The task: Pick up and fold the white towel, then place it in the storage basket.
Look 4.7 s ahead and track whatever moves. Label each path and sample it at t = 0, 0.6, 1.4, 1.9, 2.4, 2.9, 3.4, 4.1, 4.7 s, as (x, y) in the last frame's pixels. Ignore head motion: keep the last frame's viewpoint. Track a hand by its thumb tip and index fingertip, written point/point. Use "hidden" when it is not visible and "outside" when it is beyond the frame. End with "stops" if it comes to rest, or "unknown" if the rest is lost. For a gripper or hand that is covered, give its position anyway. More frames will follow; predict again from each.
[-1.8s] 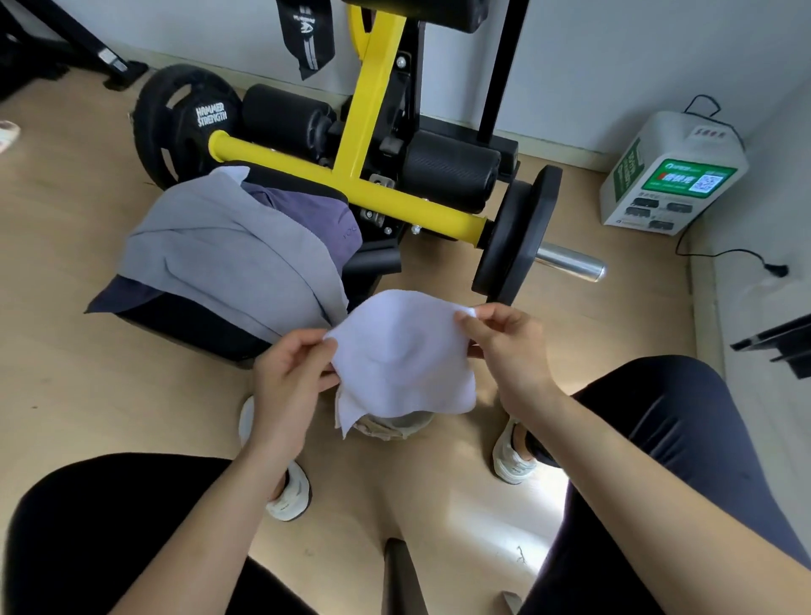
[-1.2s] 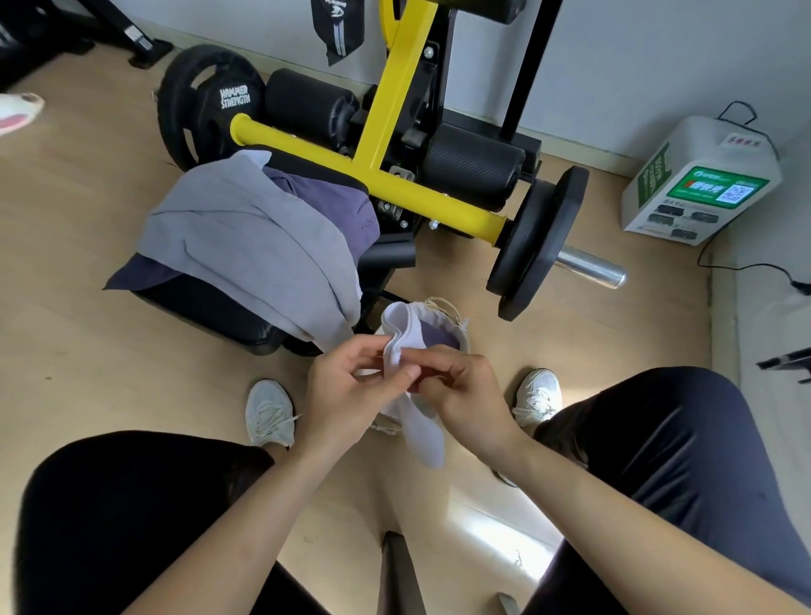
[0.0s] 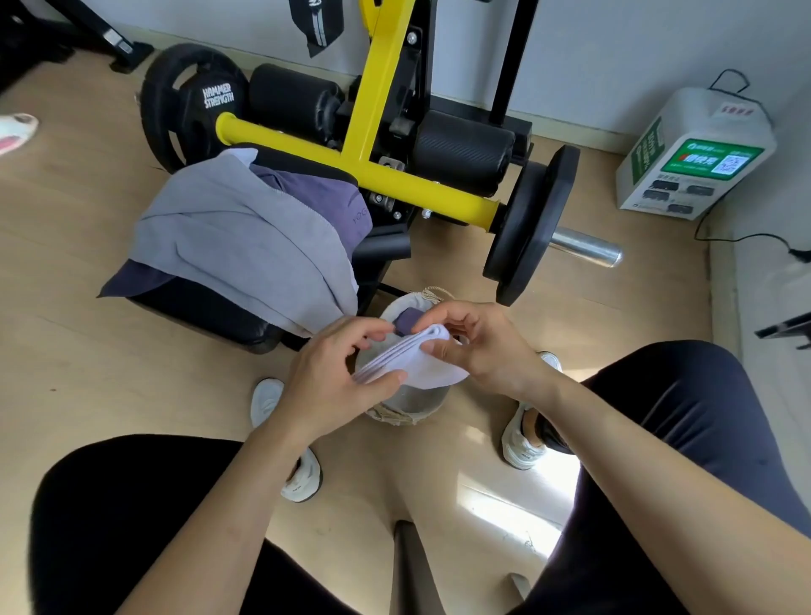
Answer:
white towel: (412, 361) (392, 361) (374, 330) (399, 341) (404, 358) (388, 347) (385, 344) (390, 350) (397, 363)
left hand: (400, 374)/(393, 331) (371, 331)/(365, 338) (259, 300)/(264, 314) (328, 315)/(331, 322) (392, 344)/(391, 341) (378, 335)/(374, 331) (354, 328)/(345, 308) (373, 377)/(365, 311) (397, 393)/(386, 324)
right hand: (425, 339)/(419, 331) (414, 384)/(412, 375) (481, 303)/(482, 306) (475, 298)/(478, 303) (420, 329)/(420, 325) (439, 334)/(431, 308) (424, 343)/(421, 302) (407, 388)/(406, 306) (401, 393)/(406, 310)

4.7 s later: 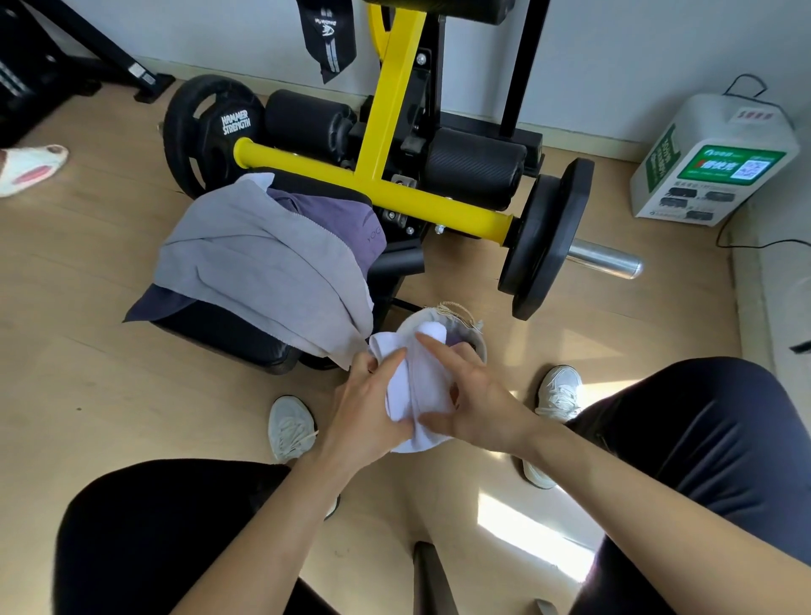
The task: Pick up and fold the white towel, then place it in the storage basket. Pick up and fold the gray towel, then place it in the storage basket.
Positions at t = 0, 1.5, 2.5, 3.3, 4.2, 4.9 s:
white towel: (416, 384) (420, 382) (427, 366) (434, 368) (426, 369) (426, 369)
left hand: (416, 415)/(403, 344) (423, 388)/(412, 365) (436, 369)/(412, 363) (461, 374)/(446, 344) (435, 385)/(428, 363) (298, 315)/(290, 297)
right hand: (420, 415)/(423, 330) (475, 377)/(472, 342) (472, 387)/(478, 342) (471, 384)/(478, 341) (472, 376)/(475, 338) (352, 282)/(349, 273)

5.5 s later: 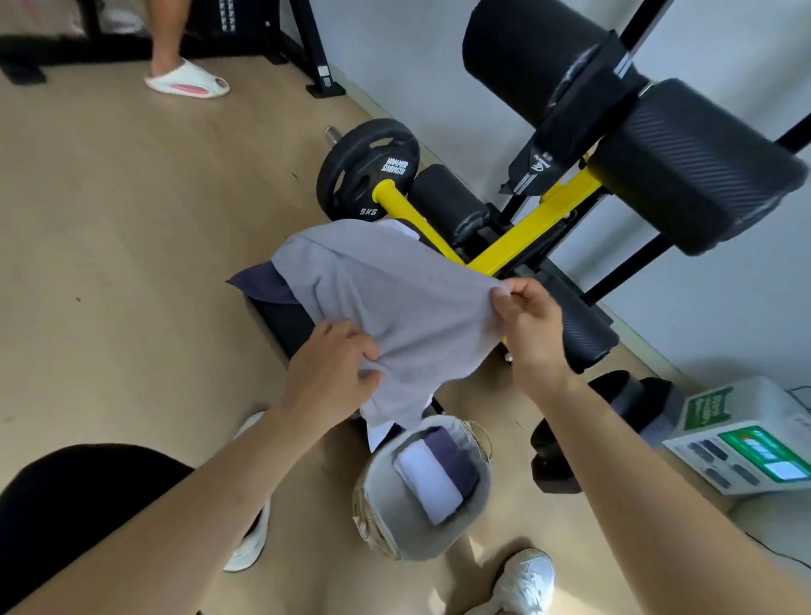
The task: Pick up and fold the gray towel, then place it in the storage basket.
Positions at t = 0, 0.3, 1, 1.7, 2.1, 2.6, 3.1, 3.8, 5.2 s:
gray towel: (387, 304) (402, 302) (408, 347) (388, 290) (471, 365) (412, 520) (442, 538) (447, 519) (433, 522)
left hand: (376, 372)/(370, 358) (367, 333)/(363, 319) (318, 321)/(303, 313) (413, 134)/(404, 125) (526, 325)/(511, 325) (502, 542)/(514, 549) (410, 576)/(376, 578) (446, 484)/(417, 499) (436, 505)/(444, 507)
right hand: (497, 293)/(496, 298) (515, 263)/(502, 266) (496, 332)/(499, 342) (570, 291)/(561, 326) (541, 363)/(544, 328) (533, 550)/(525, 537) (563, 543)/(562, 553) (570, 538)/(569, 520) (528, 552)/(532, 560)

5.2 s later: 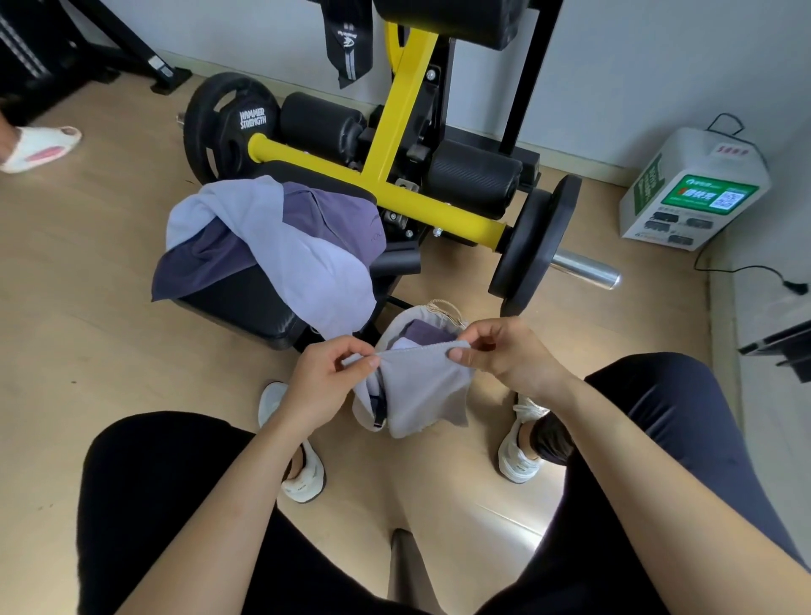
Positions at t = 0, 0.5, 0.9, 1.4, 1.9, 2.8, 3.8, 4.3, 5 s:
gray towel: (418, 384) (405, 374) (396, 407) (389, 415) (377, 421) (373, 376) (397, 335) (401, 330) (412, 341)
left hand: (372, 358)/(377, 356) (391, 359)/(397, 341) (408, 374)/(408, 351) (380, 388)/(393, 371) (356, 401)/(372, 385) (280, 335)/(280, 311) (292, 302)/(295, 295) (285, 307)/(292, 298) (341, 317)/(349, 319)
right hand: (452, 353)/(458, 357) (419, 349)/(416, 350) (417, 383)/(389, 360) (398, 386)/(386, 370) (385, 413)/(384, 406) (484, 370)/(485, 368) (503, 308)/(494, 289) (498, 299)/(518, 308) (486, 293)/(492, 306)

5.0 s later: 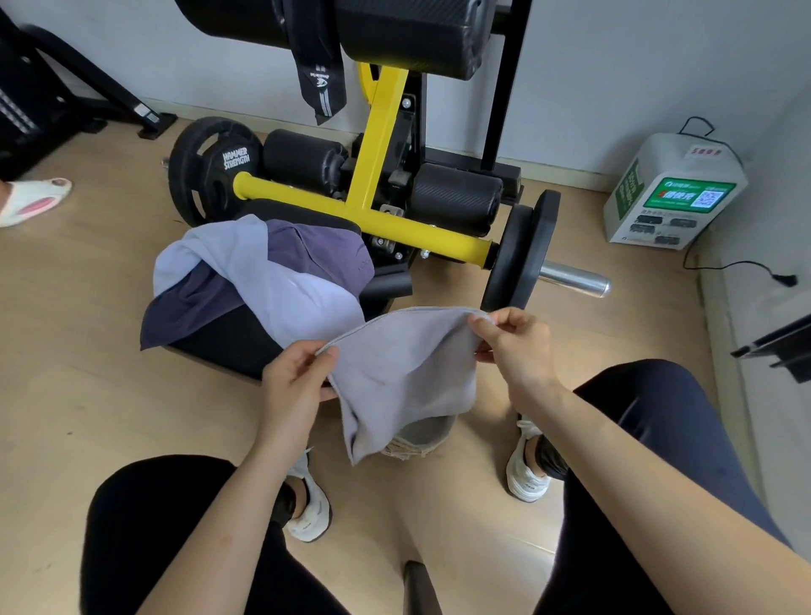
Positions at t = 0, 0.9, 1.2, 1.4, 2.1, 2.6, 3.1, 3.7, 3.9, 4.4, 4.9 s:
gray towel: (403, 372) (395, 382) (386, 401) (382, 405) (392, 377) (407, 396) (399, 416) (363, 389) (346, 373) (378, 358) (397, 381)
left hand: (330, 352)/(338, 354) (377, 373)/(381, 362) (370, 375)/(375, 363) (365, 372)/(368, 363) (344, 370)/(347, 364) (391, 395)/(383, 353) (404, 375)/(400, 378) (293, 326)/(307, 336) (256, 321)/(269, 336) (266, 333)/(260, 366) (344, 347)/(336, 374)
right hand: (474, 317)/(481, 329) (437, 358)/(426, 337) (429, 375)/(419, 360) (428, 388)/(428, 382) (436, 350)/(430, 318) (419, 365)/(415, 358) (415, 389)/(413, 378) (426, 422)/(427, 414) (439, 406)/(442, 400) (480, 313)/(481, 329) (448, 335)/(451, 344)

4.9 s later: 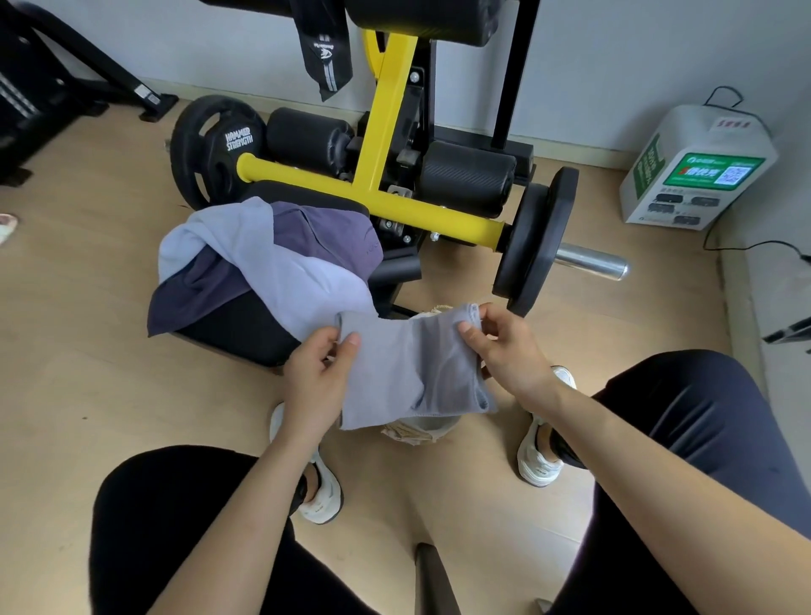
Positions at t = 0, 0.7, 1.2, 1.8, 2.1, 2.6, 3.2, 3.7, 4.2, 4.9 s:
gray towel: (409, 368) (409, 376) (402, 366) (395, 356) (402, 355) (410, 381) (422, 384) (409, 369) (414, 359) (408, 390)
left hand: (354, 334)/(346, 361) (420, 374)/(404, 356) (379, 349)/(384, 340) (347, 337)/(360, 326) (359, 343)/(343, 305) (397, 420)/(389, 337) (420, 410)/(415, 345) (422, 389)/(394, 335) (395, 378)/(387, 313) (411, 399)/(396, 359)
right hand: (462, 320)/(464, 329) (422, 377)/(408, 340) (445, 355)/(453, 312) (433, 359)/(428, 336) (436, 344)/(448, 312) (424, 418)/(413, 329) (427, 420)/(423, 329) (421, 390)/(410, 356) (419, 394)/(416, 330) (451, 412)/(443, 375)

